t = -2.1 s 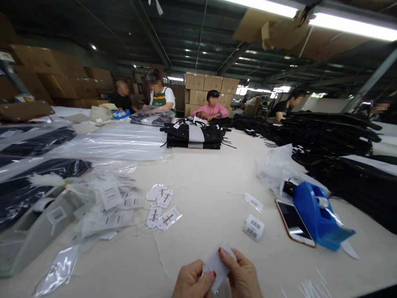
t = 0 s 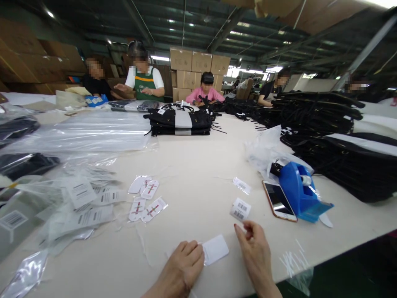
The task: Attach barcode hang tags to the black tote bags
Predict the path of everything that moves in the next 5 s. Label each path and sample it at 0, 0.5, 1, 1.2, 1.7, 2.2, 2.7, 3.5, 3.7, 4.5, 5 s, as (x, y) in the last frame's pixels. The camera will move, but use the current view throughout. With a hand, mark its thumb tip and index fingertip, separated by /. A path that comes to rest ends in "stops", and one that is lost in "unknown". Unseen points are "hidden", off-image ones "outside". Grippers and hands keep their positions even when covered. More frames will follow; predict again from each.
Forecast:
roll of barcode stickers: (241, 210) (213, 230) (215, 264) (214, 262) (216, 275) (217, 270) (231, 213) stops
barcode sticker: hidden hidden hidden hidden hidden hidden (263, 269) outside outside outside outside
left hand: (202, 262)/(208, 257) (211, 246)/(210, 236) (219, 280)/(218, 273) (219, 278)/(220, 279) (226, 285)/(216, 293) (211, 283)/(219, 289) (228, 223)/(228, 221) (237, 290)/(232, 290) (225, 297)/(221, 289) outside outside
right hand: (236, 224)/(241, 224) (216, 245)/(223, 228) (223, 260)/(223, 246) (225, 268)/(223, 246) (221, 284)/(213, 272) unknown

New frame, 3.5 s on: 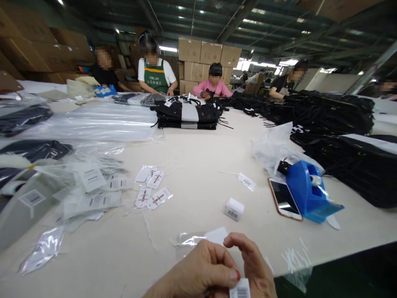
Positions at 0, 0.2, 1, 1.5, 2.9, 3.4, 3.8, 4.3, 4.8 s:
barcode sticker: (240, 290) (231, 288) (217, 287) outside (203, 285) (218, 240) (217, 241) (218, 241) hidden
left hand: (240, 280)/(234, 279) (227, 285)/(224, 277) outside outside (191, 284)/(188, 294) (211, 256)/(215, 252) (211, 259)/(216, 246) (211, 260)/(216, 245) (208, 260)/(216, 245)
right hand: (231, 286)/(234, 244) (225, 286)/(230, 246) (225, 289)/(216, 241) outside/(218, 252) unknown

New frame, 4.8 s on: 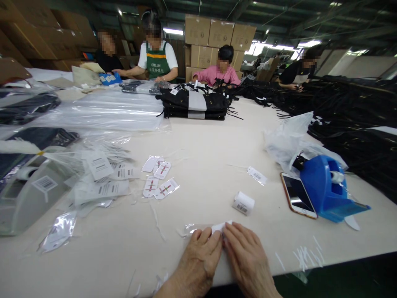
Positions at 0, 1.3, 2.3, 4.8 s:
white hang tag with clear sleeve: (220, 228) (205, 237) (203, 238) (261, 178)
white hang tag with clear sleeve: (166, 189) (166, 189) (166, 189) (198, 217)
left hand: (215, 252)/(224, 238) (202, 243)/(203, 222) (183, 252)/(182, 239) (185, 217)/(191, 221)
right hand: (234, 241)/(227, 226) (220, 241)/(213, 230) (209, 243)/(206, 238) unknown

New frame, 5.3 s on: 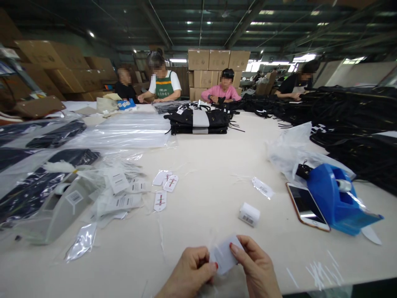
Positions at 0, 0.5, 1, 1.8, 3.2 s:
white hang tag with clear sleeve: (227, 254) (232, 252) (242, 253) (234, 252) (224, 247)
roll of barcode stickers: (249, 214) (249, 214) (249, 214) (249, 214) (235, 227)
left hand: (219, 264)/(215, 269) (219, 260)/(213, 268) (208, 254)/(208, 245) (226, 250)/(227, 261) (207, 238)/(215, 227)
right hand: (233, 244)/(232, 245) (226, 249)/(225, 253) (239, 249)/(237, 248) (231, 251)/(229, 261) (244, 228)/(244, 218)

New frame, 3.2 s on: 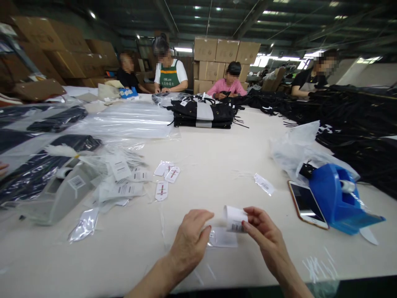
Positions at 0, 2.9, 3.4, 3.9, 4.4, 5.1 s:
barcode sticker: hidden outside (209, 240) (227, 256) (227, 236) (224, 239)
right hand: (245, 220)/(244, 212) outside/(245, 274) unknown

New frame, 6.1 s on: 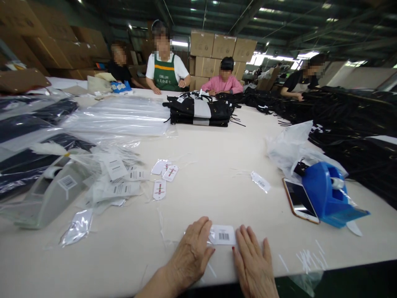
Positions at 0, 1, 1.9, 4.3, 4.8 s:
white hang tag with clear sleeve: (221, 235) (208, 239) (215, 246) (276, 182) (276, 182)
white hang tag with clear sleeve: (169, 172) (169, 172) (169, 172) (204, 180) (216, 204)
barcode sticker: (224, 236) (207, 238) hidden hidden hidden
left hand: (207, 246)/(211, 224) (193, 240)/(193, 232) (215, 246)/(212, 232) (210, 186)/(205, 186) (225, 223)/(219, 203)
right hand: (235, 252)/(234, 232) (218, 244)/(215, 227) (219, 237)/(213, 232) unknown

